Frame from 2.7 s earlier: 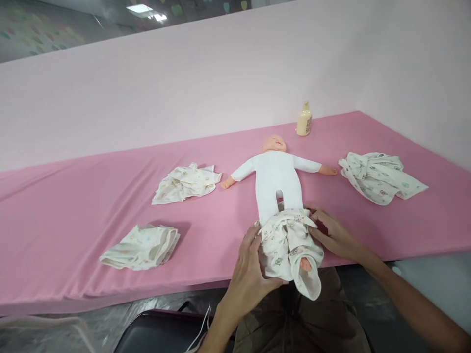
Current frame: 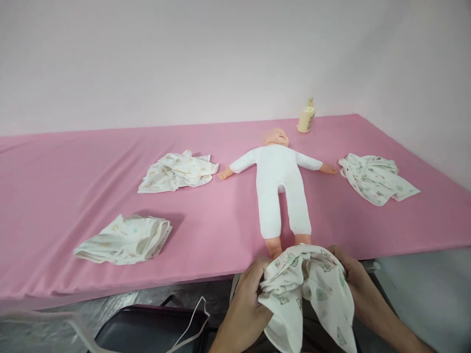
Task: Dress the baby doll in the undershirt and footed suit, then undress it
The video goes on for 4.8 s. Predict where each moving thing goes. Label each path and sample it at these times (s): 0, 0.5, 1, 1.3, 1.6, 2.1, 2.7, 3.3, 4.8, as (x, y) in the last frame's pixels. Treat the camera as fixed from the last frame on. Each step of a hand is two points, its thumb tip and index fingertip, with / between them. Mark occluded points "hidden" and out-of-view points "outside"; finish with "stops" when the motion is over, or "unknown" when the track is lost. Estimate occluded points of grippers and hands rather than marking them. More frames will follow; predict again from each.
green-patterned baby pants: (308, 286) (351, 322) hidden hidden hidden (468, 142) hidden hidden hidden
left hand: (280, 292)/(279, 282) outside/(260, 306) (248, 210)/(250, 213) (253, 142)/(258, 135) unknown

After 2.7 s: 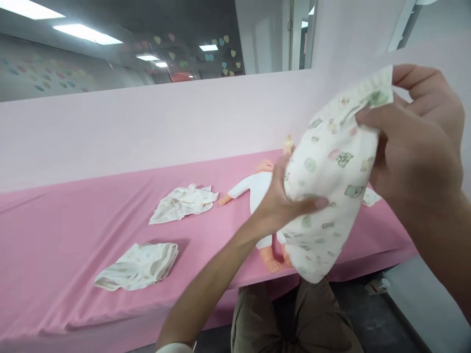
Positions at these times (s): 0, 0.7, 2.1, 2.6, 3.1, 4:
green-patterned baby pants: (331, 181) (303, 211) hidden (329, 165) stops
white pastel-print undershirt: (184, 203) (184, 203) (184, 203) (191, 202) (195, 196) (241, 199)
left hand: (331, 199)/(307, 161) (303, 195)/(299, 193) (208, 227)/(204, 218) (183, 208)/(164, 206) (173, 186)/(166, 181) (200, 187)/(201, 185)
right hand: (360, 118)/(379, 84) (316, 221)/(299, 200) unknown

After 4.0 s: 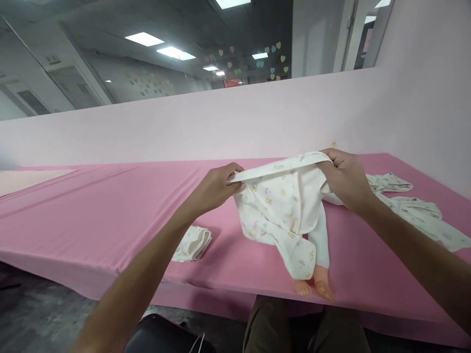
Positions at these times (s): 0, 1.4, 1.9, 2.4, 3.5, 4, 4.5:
baby doll: (319, 240) (319, 240) (319, 240) (319, 240) (303, 202) (303, 200) (308, 199)
white pastel-print undershirt: (283, 204) (248, 183) (219, 193) (226, 250) (235, 201) stops
left hand: (243, 184)/(243, 181) (244, 144)/(249, 161) (184, 138)/(187, 153) (155, 191)/(166, 207) (290, 193)/(289, 200) (292, 188)/(295, 192) (294, 187)/(296, 190)
right hand: (313, 160)/(308, 164) (263, 208)/(267, 194) (288, 192)/(278, 190) (292, 213)/(291, 222) unknown

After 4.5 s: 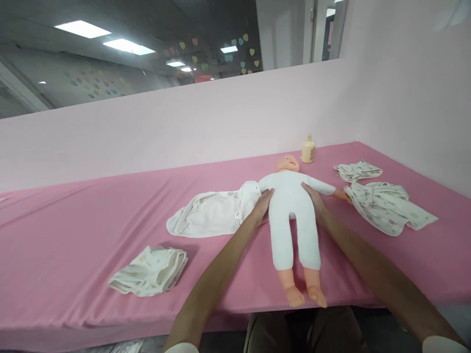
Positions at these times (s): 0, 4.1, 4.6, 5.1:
white pastel-print undershirt: (213, 212) (213, 212) (234, 216) (237, 214)
left hand: (274, 188)/(277, 190) (266, 196)/(259, 194) (241, 200)/(242, 202) (236, 200)/(233, 198)

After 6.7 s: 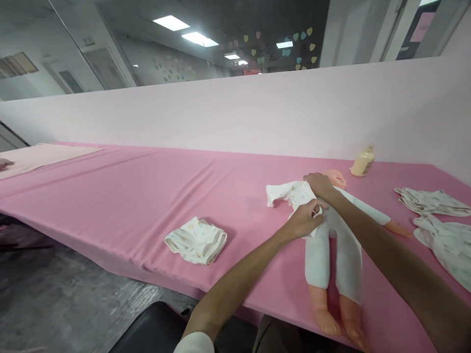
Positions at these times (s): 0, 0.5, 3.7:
white pastel-print undershirt: (296, 197) (295, 199) (356, 222)
left hand: (326, 216)/(328, 211) (326, 221)/(331, 214) (377, 195)/(369, 187)
right hand: (307, 185)/(306, 187) (315, 185)/(310, 187) (358, 217)/(357, 217)

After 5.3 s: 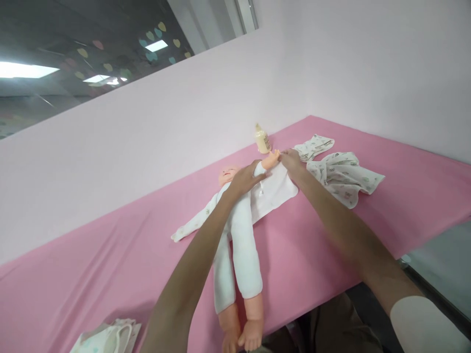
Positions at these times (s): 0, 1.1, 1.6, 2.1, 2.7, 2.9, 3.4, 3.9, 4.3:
white pastel-print undershirt: (272, 191) (273, 196) (273, 196) (273, 196) (273, 191) (268, 189) (267, 191) (228, 203) (234, 211)
left hand: (269, 174)/(265, 164) (274, 171)/(270, 168) (272, 175)/(269, 176) unknown
right hand: (282, 157)/(280, 154) (275, 169)/(277, 171) (278, 161)/(276, 161) (272, 164)/(268, 162) (260, 173)/(259, 176) (267, 188)/(269, 183) (275, 189)/(284, 192) (239, 215)/(240, 217) (232, 193)/(241, 190)

